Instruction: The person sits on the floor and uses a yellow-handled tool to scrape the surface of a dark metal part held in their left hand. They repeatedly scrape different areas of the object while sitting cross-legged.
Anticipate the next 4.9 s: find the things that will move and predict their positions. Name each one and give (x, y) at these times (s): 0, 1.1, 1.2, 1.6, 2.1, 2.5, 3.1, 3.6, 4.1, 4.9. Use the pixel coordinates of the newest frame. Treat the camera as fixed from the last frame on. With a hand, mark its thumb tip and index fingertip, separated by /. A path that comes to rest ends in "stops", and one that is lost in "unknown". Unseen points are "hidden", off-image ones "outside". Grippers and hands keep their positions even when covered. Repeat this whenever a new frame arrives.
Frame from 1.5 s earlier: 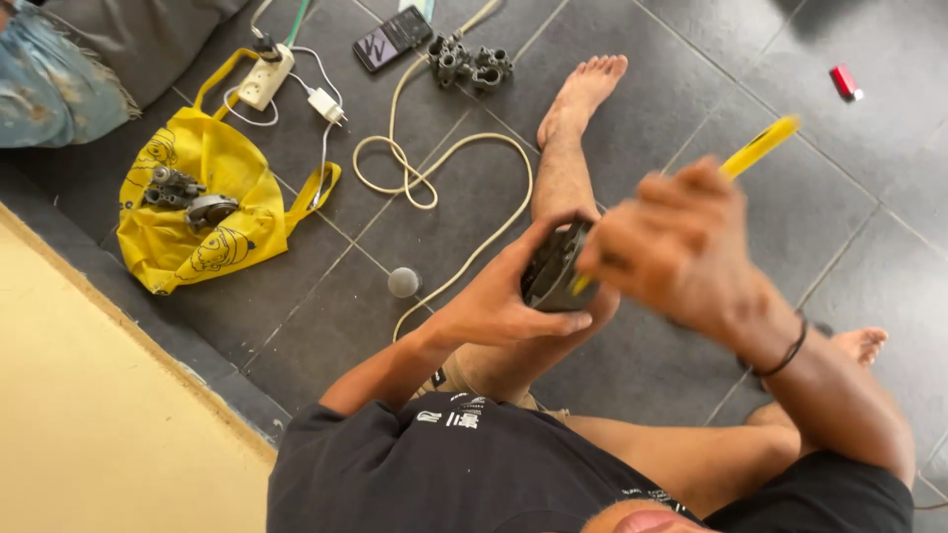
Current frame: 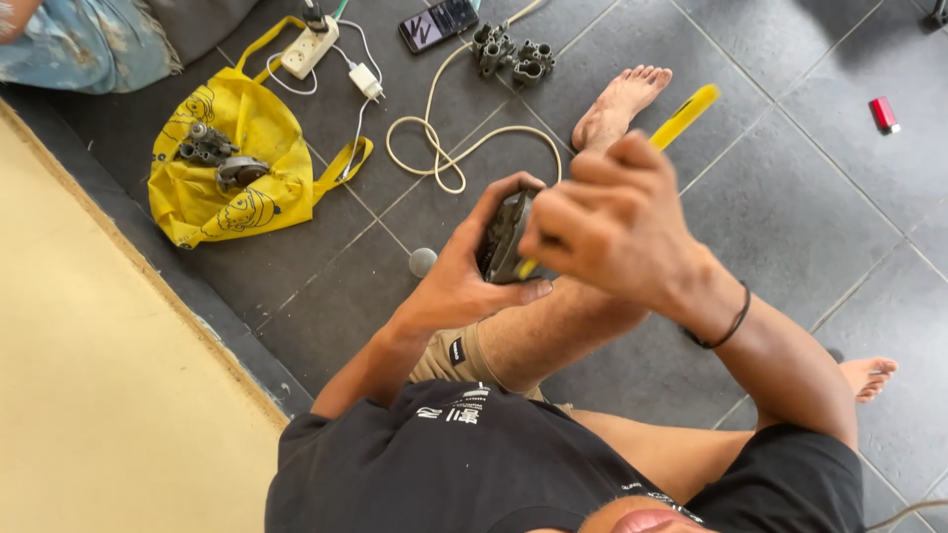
dark grey rounded metal part: (508, 237) (521, 247) (512, 242) (529, 241) (537, 250) (574, 260) (598, 270) (586, 266) (618, 278) (893, 311)
yellow-handled scraping tool: (619, 182) (641, 168) (617, 196) (658, 153) (646, 206) (724, 170) (751, 194) (718, 224) (756, 259) outside
left hand: (552, 285)/(542, 184) (553, 294)/(547, 196) (555, 291)/(546, 193) (561, 292)/(554, 189) (580, 303)/(579, 199) (596, 315)/(607, 210) (615, 326)/(631, 220) (616, 323)/(628, 214) (647, 334)/(672, 233) (856, 374)/outside
right hand: (539, 195)/(568, 237) (536, 189)/(575, 216) (535, 204)/(571, 247) (580, 153)/(607, 195) (552, 221)/(586, 255) (642, 166)/(673, 217) (668, 188)/(690, 236) (626, 219)/(651, 261) (669, 244)/(700, 306) outside

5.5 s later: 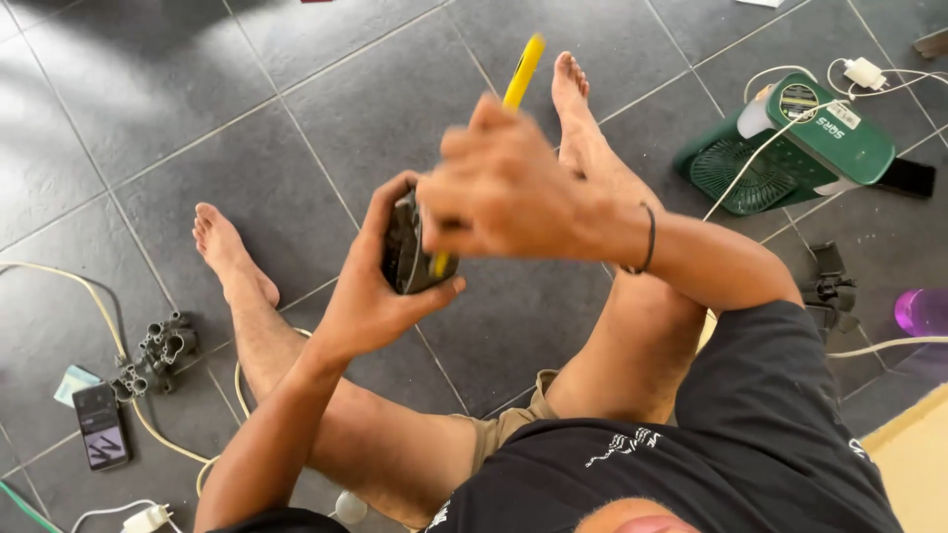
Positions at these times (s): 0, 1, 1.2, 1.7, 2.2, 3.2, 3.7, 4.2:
dark grey rounded metal part: (409, 241) (420, 252) (405, 260) (400, 264) (406, 250) (390, 264) stops
yellow-handled scraping tool: (487, 155) (493, 157) (468, 198) (436, 217) (442, 206) (455, 179) (458, 193) (439, 172)
left hand: (460, 281)/(423, 177) (471, 283)/(435, 187) (468, 289)/(424, 190) (446, 285)/(408, 211) (447, 268)/(417, 239) (437, 299)/(393, 212) stops
right hand: (410, 213)/(457, 216) (422, 197)/(461, 209) (392, 251)/(443, 256) (405, 223)/(444, 233) (406, 272)/(437, 282) (402, 217)/(460, 231) (397, 239)/(445, 255) (407, 179)/(462, 197)

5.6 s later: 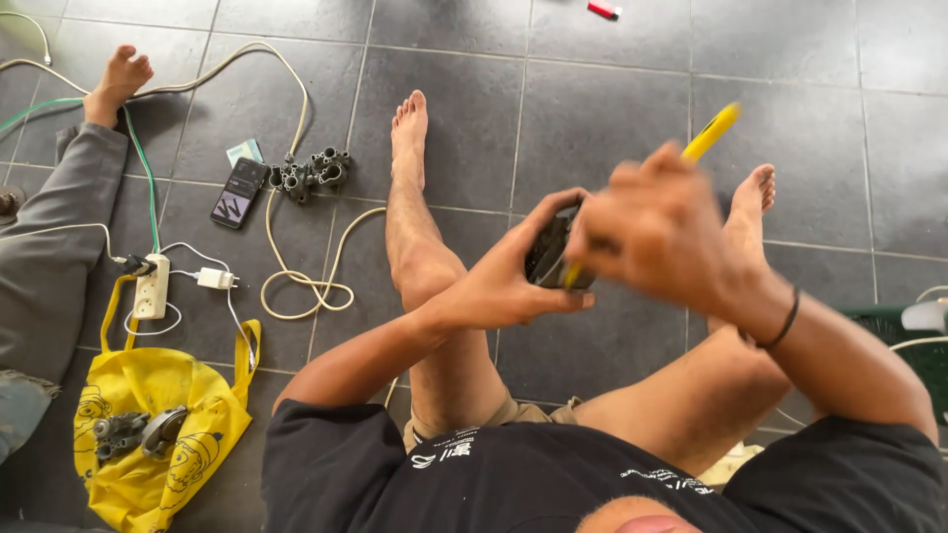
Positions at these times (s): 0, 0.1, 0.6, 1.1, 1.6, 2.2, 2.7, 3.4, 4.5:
dark grey rounded metal part: (552, 249) (563, 252) (562, 263) (563, 266) (574, 247) (583, 234) (566, 225) (548, 229) (463, 277)
yellow-handled scraping tool: (652, 195) (677, 162) (676, 167) (682, 178) (706, 154) (683, 198) (665, 180) (649, 158) (554, 192)
left hand: (591, 299)/(594, 198) (589, 304)/(593, 200) (589, 318)/(588, 207) (589, 319)/(592, 214) (602, 302)/(604, 196) (620, 284)/(624, 187) (607, 271)/(605, 176) (593, 277)/(576, 175) (509, 314)/(471, 223)
right hand: (567, 221)/(598, 250) (604, 170)/(632, 206) (603, 176)/(633, 211) (606, 184)/(642, 222) (632, 157)/(666, 201) (596, 214)/(627, 253) (578, 198)/(625, 241) (566, 188)/(596, 220) (482, 226)/(514, 246)

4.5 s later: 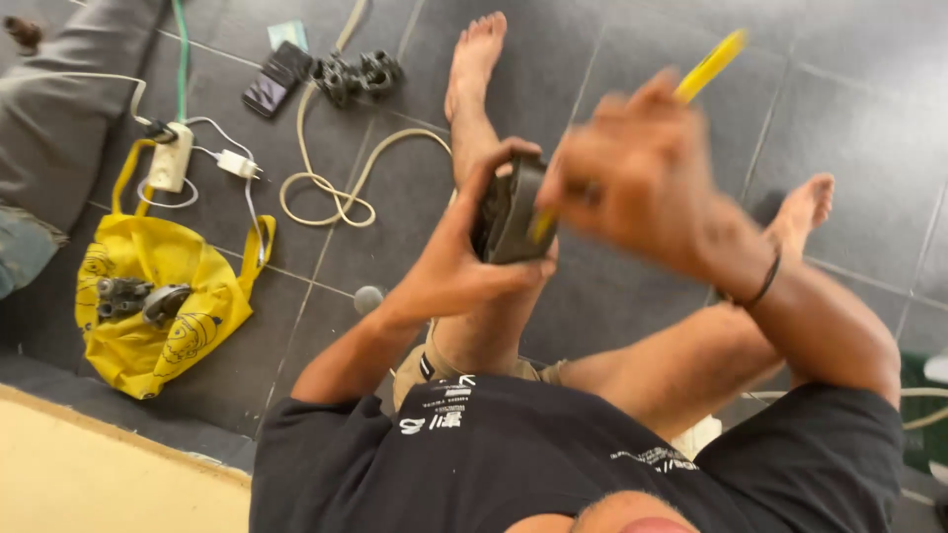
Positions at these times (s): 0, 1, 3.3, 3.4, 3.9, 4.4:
dark grey rounded metal part: (512, 209) (702, 181) (610, 302) (611, 331) (574, 399) (564, 457)
yellow-handled scraping tool: (638, 135) (855, 169) (764, 322) (708, 353) (661, 425) (699, 457)
left hand: (551, 260)/(537, 149) (709, 182)/(750, 112) (604, 293)/(636, 258) (609, 328)/(642, 293) (570, 393)/(614, 352) (559, 457)/(602, 403)
right hand: (545, 157)/(575, 188) (771, 159)/(790, 226) (727, 307)/(732, 305) (668, 336)/(670, 335) (626, 398)/(629, 411) (631, 440)/(629, 458)

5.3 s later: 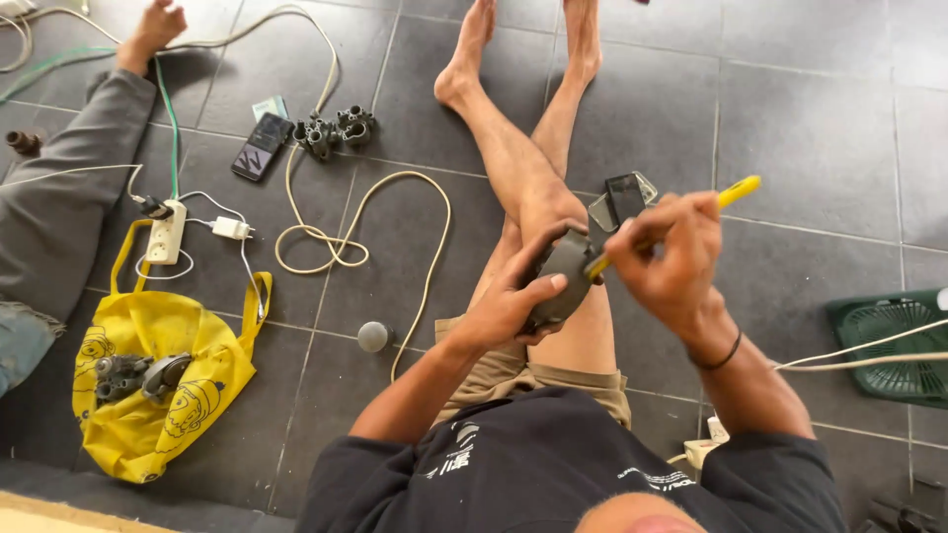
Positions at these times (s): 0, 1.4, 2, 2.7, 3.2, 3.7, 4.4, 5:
dark grey rounded metal part: (557, 278) (589, 245) (586, 258) (570, 267) (572, 264) (576, 268) (572, 277) (568, 261)
yellow-handled scraping tool: (673, 227) (691, 232) (680, 231) (685, 234) (699, 222) (684, 235) (683, 243) (682, 229)
left hand: (564, 282)/(575, 225) (593, 242)/(609, 208) (590, 250)/(608, 202) (575, 275)/(591, 228) (577, 267)/(589, 225) (583, 273)/(592, 230) (579, 258)/(596, 209) (574, 260)/(580, 214)
right hand: (613, 239)/(620, 262) (627, 244)/(630, 266) (615, 228)/(632, 252) (612, 242)/(633, 271) (617, 239)/(629, 265) (606, 255)/(621, 279) (603, 261)/(625, 283) (604, 237)/(629, 263)

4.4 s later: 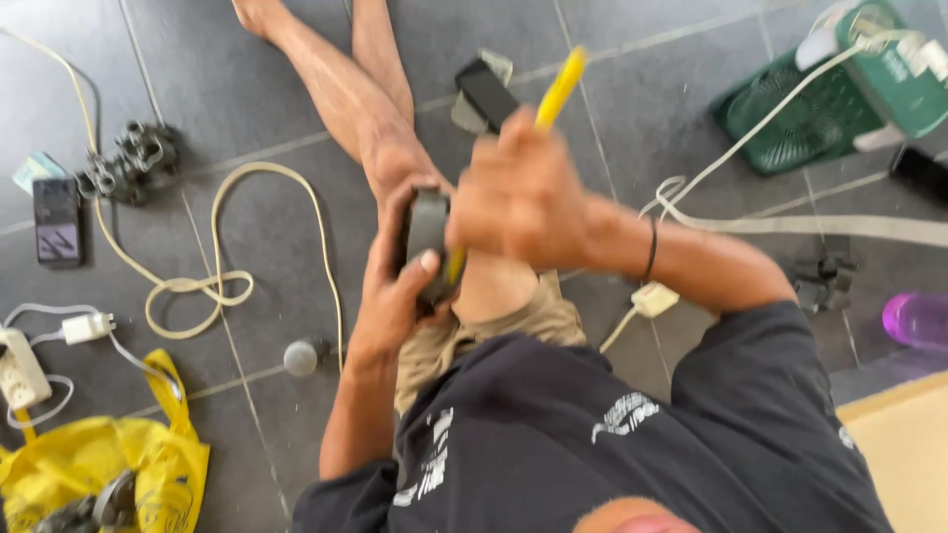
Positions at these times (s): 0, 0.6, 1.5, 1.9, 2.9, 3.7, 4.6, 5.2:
dark grey rounded metal part: (428, 247) (411, 237) (422, 239) (412, 243) (435, 245) (415, 241) (433, 260) (440, 263)
yellow-handled scraping tool: (514, 164) (508, 147) (520, 132) (504, 183) (519, 157) (499, 164) (505, 189) (527, 167)
left hand: (421, 227)/(420, 157) (411, 238)/(402, 174) (372, 239)/(408, 166) (395, 251)/(398, 170) (426, 260)/(432, 186) (430, 242)/(420, 184) (448, 236)/(437, 179) (446, 248)/(446, 195)
right hand: (435, 230)/(479, 233) (427, 199)/(474, 209) (435, 205)/(478, 208) (433, 214)/(463, 227) (434, 223)/(470, 232) (432, 195)/(471, 215) (437, 209)/(466, 233) (450, 205)/(490, 233)

